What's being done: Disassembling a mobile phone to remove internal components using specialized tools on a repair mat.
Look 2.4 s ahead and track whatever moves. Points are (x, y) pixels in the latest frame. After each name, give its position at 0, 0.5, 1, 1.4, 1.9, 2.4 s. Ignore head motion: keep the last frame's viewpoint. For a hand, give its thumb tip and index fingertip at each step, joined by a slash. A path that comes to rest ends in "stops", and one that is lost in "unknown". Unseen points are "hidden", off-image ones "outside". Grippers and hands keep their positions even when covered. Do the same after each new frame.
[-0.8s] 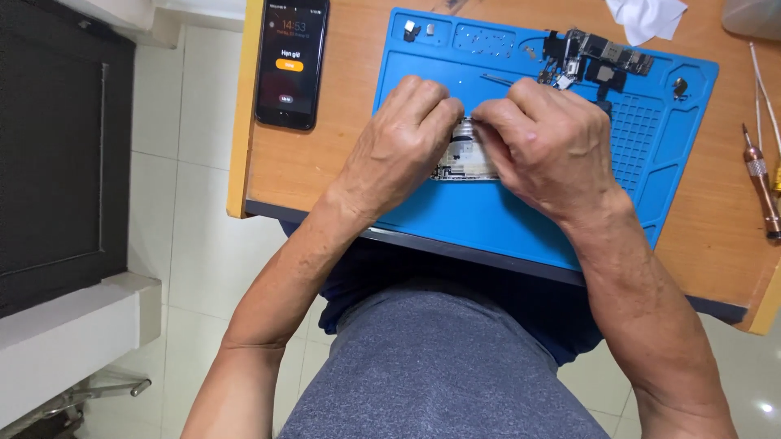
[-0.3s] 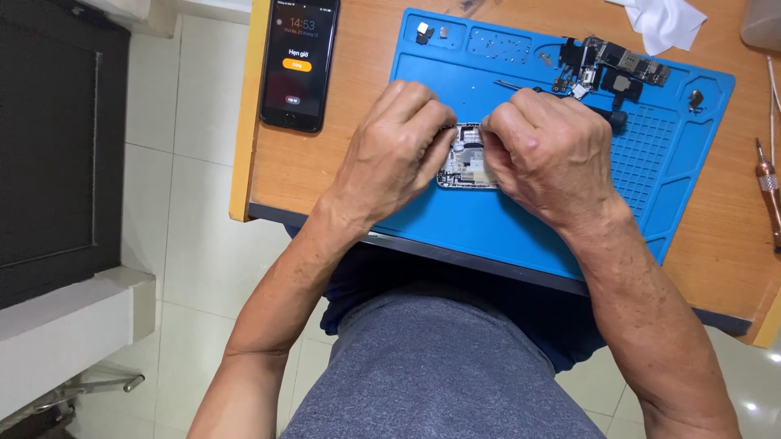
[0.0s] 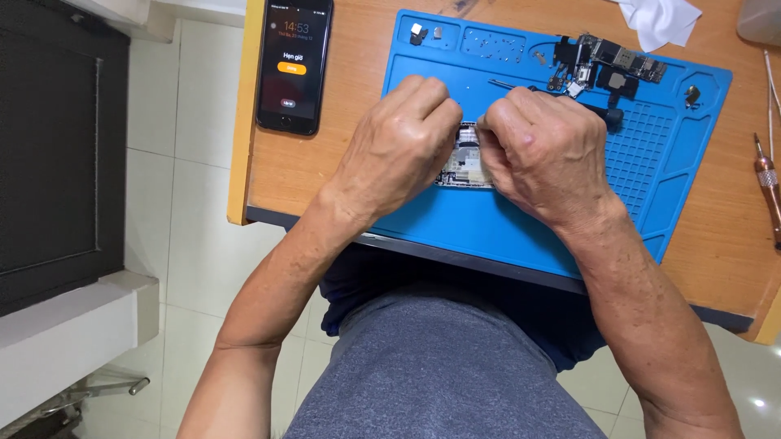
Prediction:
left hand: (440, 112)/(434, 133) (456, 117)/(455, 118) (455, 125)/(457, 117) (456, 181)/(442, 166) (446, 179)/(437, 165) (440, 188)/(433, 174)
right hand: (495, 117)/(502, 135) (494, 117)/(501, 132) (488, 117)/(495, 125) (551, 123)/(553, 127) (600, 140)/(617, 106) (640, 150)/(654, 124)

